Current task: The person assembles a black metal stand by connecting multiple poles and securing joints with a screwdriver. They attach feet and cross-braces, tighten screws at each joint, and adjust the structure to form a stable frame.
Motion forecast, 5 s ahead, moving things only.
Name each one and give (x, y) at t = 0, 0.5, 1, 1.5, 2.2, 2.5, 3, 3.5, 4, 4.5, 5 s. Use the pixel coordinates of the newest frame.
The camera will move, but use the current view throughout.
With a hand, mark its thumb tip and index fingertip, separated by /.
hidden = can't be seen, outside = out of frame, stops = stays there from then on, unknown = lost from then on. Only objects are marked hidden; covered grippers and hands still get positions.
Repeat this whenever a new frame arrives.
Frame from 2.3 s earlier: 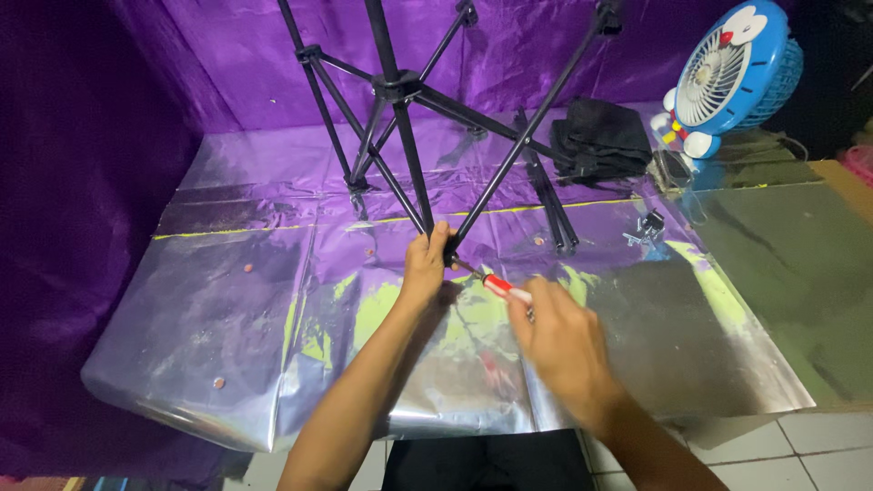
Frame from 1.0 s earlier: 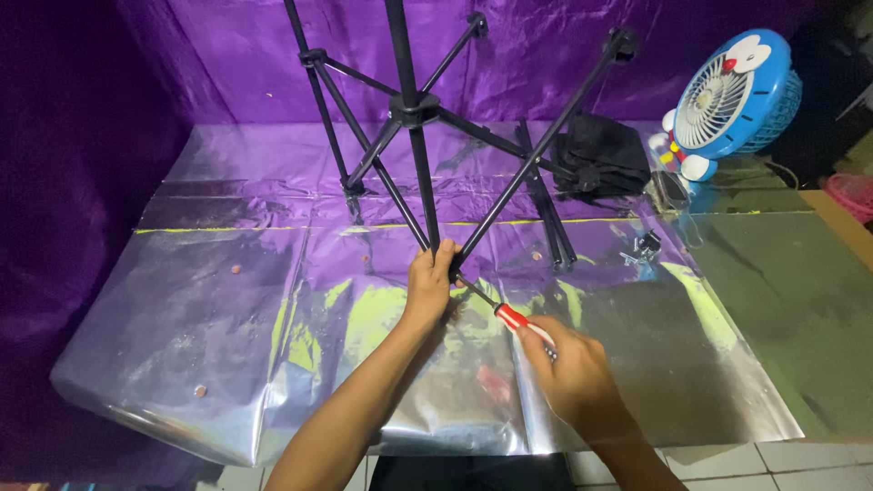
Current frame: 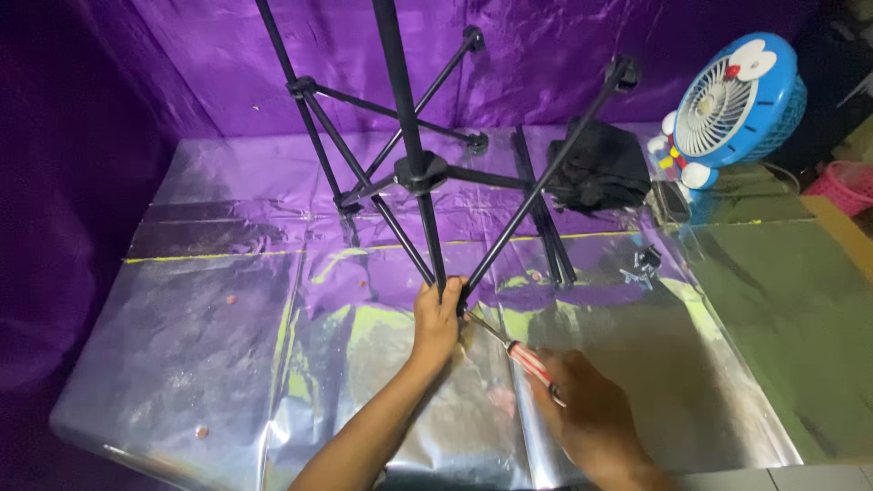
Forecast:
red and white flag-pattern screwdriver: (521, 355) (540, 348) (540, 356) (546, 338) (550, 349) (554, 342) (553, 340) (553, 360) (510, 307) (515, 318) (583, 292)
black folding metal stand frame: (402, 184) (410, 192) (408, 191) (407, 193) (410, 198) stops
left hand: (455, 278)/(466, 283) (462, 284)/(472, 286) (463, 281)/(471, 283) stops
right hand: (538, 381)/(537, 358) (597, 339)/(568, 363) (563, 378)/(572, 353) (575, 366)/(585, 341) (602, 354)/(588, 354) (592, 361)/(593, 343) (593, 360)/(595, 340) (574, 379)/(575, 360) (484, 306)/(484, 320) (484, 322)/(494, 323) (574, 292)/(587, 302)

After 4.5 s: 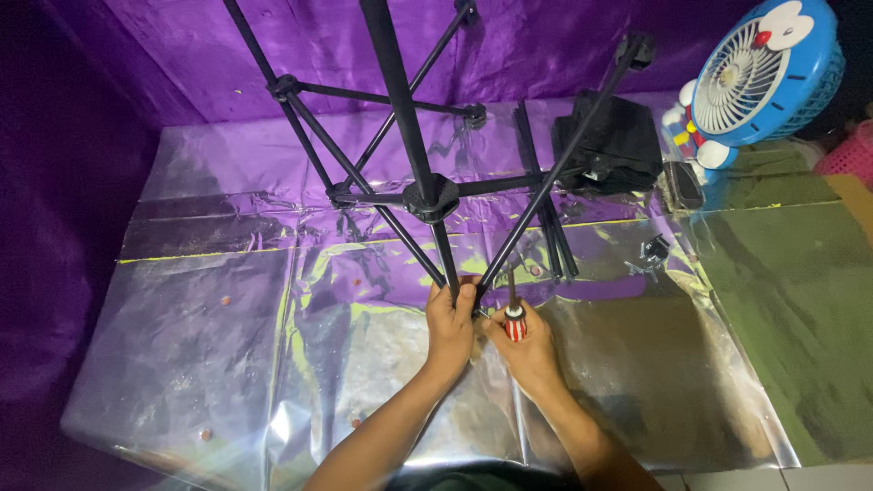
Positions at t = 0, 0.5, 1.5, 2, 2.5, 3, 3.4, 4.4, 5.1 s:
red and white flag-pattern screwdriver: (514, 316) (586, 284) (565, 204) (618, 190) (629, 154) (610, 162) (576, 169) (568, 50) (552, 129)
black folding metal stand frame: (408, 198) (404, 199) (357, 178) (337, 187) (318, 185) (314, 180) (321, 172) (312, 160) (328, 118)
black X-shaped cross-brace with foot: (550, 179) (547, 178) (547, 215) (592, 207) (590, 187) (578, 191) (553, 196) (520, 302) (520, 302)
left hand: (470, 282)/(476, 279) (465, 280)/(472, 278) (434, 298)/(443, 305) (418, 307)/(434, 315) (383, 319)/(380, 292) (350, 314)/(326, 267) (337, 300)/(318, 255) (292, 292)/(284, 254) (292, 231)/(270, 231)
right hand: (482, 321)/(492, 322) (577, 284)/(590, 293) (539, 199)/(540, 177) (588, 187)/(590, 188) (603, 158)/(619, 165) (585, 169)/(591, 187) (557, 176)/(573, 189) (532, 53)/(540, 36) (491, 128)/(500, 96)

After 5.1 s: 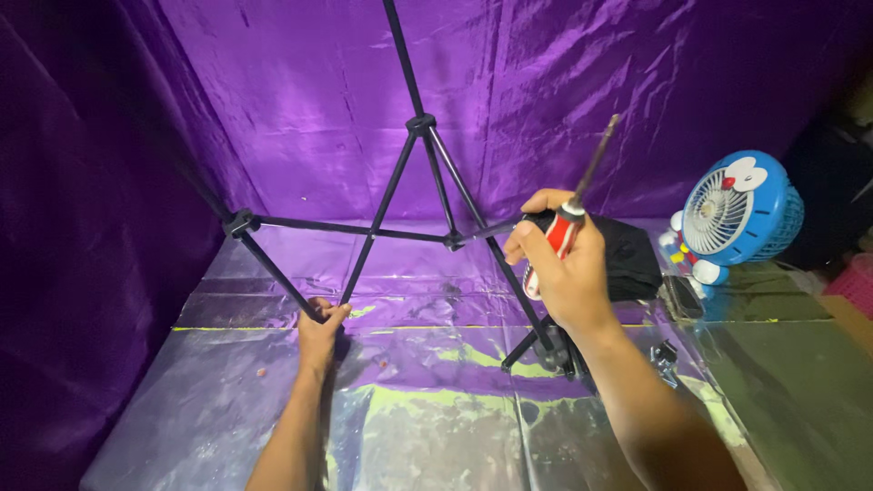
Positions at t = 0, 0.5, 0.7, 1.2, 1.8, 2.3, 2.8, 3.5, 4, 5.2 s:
red and white flag-pattern screwdriver: (563, 226) (624, 206) (599, 200) (489, 198) (442, 211) (492, 227) (451, 285) (501, 268) (579, 210) (562, 198)
black folding metal stand frame: (402, 218) (440, 230) (450, 231) (433, 239) (410, 247) (401, 247) (409, 244) (423, 243) (431, 231) (432, 243)
left hand: (348, 307)/(329, 306) (385, 300)/(346, 291) (399, 305)/(373, 292) (424, 310)/(401, 303) (411, 298)/(372, 282) (428, 300)/(409, 279) (424, 305)/(415, 285) (441, 317)/(427, 295) (406, 219)/(405, 200) (483, 179)/(478, 143)
right hand: (524, 224)/(530, 206) (567, 206)/(566, 175) (554, 203)/(546, 171) (448, 204)/(447, 175) (405, 225)/(401, 183) (457, 225)/(459, 201) (437, 290)/(433, 284) (480, 269)/(484, 267) (574, 243)/(581, 210) (599, 188)/(588, 192)

